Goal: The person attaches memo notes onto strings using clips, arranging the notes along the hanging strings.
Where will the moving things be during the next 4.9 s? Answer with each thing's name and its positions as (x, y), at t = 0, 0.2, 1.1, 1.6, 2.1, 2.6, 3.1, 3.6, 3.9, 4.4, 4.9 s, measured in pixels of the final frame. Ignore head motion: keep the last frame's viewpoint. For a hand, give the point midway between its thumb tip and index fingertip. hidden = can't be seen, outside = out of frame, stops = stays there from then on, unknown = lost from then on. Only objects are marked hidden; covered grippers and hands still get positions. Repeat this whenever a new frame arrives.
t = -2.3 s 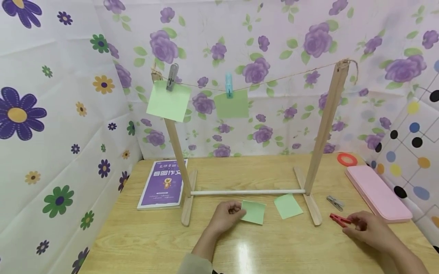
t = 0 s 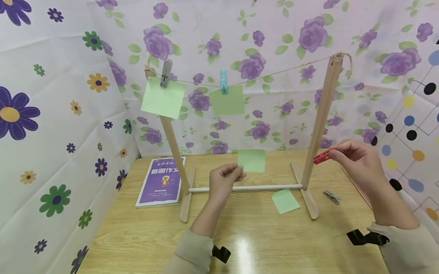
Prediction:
green memo note: (252, 161) (255, 156) (264, 135) (266, 119) (267, 109) (267, 105) (267, 102) (267, 100) (269, 99) stops
red clothespin: (323, 157) (317, 151) (299, 111) (291, 82) (280, 65) (274, 69) (273, 71) (272, 73) (274, 73) (276, 74) (275, 79)
left hand: (239, 166) (242, 162) (248, 142) (251, 128) (251, 121) (252, 117) (251, 114) stops
right hand: (325, 153) (321, 146) (302, 104) (293, 75) (281, 59) (273, 63) (271, 65) (269, 69) (269, 69) (268, 68) (265, 73)

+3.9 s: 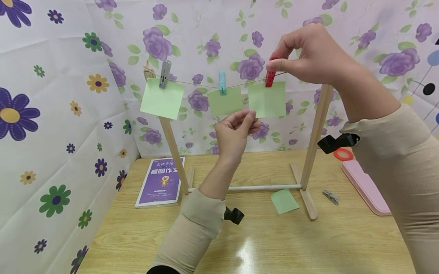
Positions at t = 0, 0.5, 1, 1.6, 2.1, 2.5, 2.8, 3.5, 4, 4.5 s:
green memo note: (267, 100) (269, 99) (269, 101) (269, 102) (269, 103) (270, 105) (270, 105) (272, 102) (268, 88) (268, 88)
red clothespin: (271, 74) (273, 75) (272, 80) (270, 81) (270, 82) (271, 81) (271, 81) (268, 86) stops
left hand: (251, 113) (253, 113) (252, 114) (252, 116) (252, 117) (252, 117) (252, 118) (255, 119) (253, 128) (255, 136)
right hand: (267, 70) (267, 69) (264, 74) (262, 79) (261, 78) (262, 78) (262, 78) (270, 56) (303, 97) (303, 116)

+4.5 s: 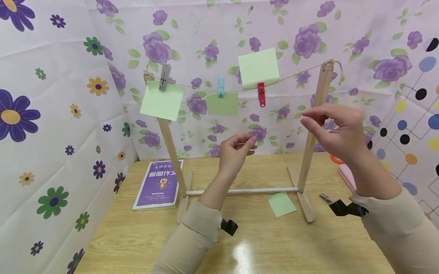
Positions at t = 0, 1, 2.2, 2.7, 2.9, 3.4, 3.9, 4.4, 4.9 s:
green memo note: (259, 68) (256, 86) (269, 103) (274, 106) (274, 107) (276, 107) (270, 105) (269, 103) (269, 107)
red clothespin: (261, 94) (256, 96) (268, 81) (273, 84) (272, 84) (265, 83) stops
left hand: (252, 138) (241, 158) (224, 192) (222, 191) (222, 191) (223, 192) (223, 192) (223, 193) (225, 189)
right hand: (298, 118) (257, 105) (266, 84) (272, 85) (270, 84) (265, 82) (265, 84) (262, 81) (259, 79)

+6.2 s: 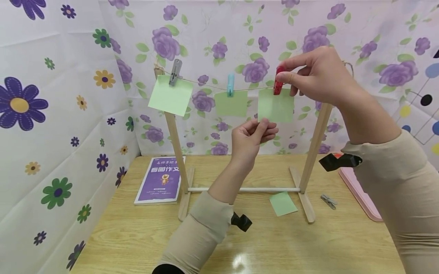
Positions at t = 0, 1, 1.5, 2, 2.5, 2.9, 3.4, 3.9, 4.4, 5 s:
left hand: (267, 121) (266, 122) (267, 123) (264, 126) (262, 163) (265, 189) (271, 199) (272, 203) (269, 205) (265, 207)
right hand: (274, 77) (269, 79) (273, 75) (298, 93) (312, 149) (317, 172) (321, 194) (322, 204) stops

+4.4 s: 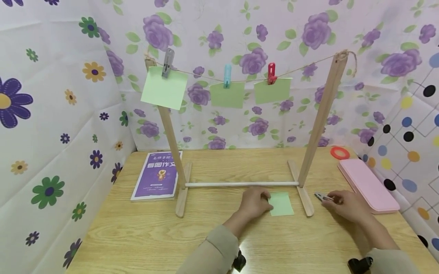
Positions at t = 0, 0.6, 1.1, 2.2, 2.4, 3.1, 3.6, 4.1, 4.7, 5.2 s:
green memo note: (281, 204) (276, 205) (276, 205) (271, 201) (269, 197) (269, 175) (279, 160) (295, 135) (304, 118) (313, 104)
gray clothespin: (324, 199) (323, 199) (322, 203) (331, 190) (332, 187) (329, 167) (331, 152) (339, 119) (343, 77) (332, 53)
left hand: (268, 200) (264, 202) (263, 204) (260, 194) (259, 188) (256, 170) (262, 162) (276, 143) (285, 130) (291, 118)
right hand: (319, 198) (321, 199) (319, 203) (329, 184) (329, 180) (326, 161) (330, 145) (336, 110) (339, 66) (327, 42)

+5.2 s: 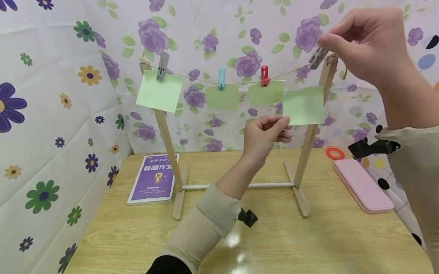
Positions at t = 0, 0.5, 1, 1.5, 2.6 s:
green memo note: (303, 106) (311, 101) (309, 93) (308, 89) hidden
left hand: (285, 120) (290, 112) (288, 106) (289, 103) unknown
right hand: (318, 45) (314, 45) (312, 49) (310, 53) unknown

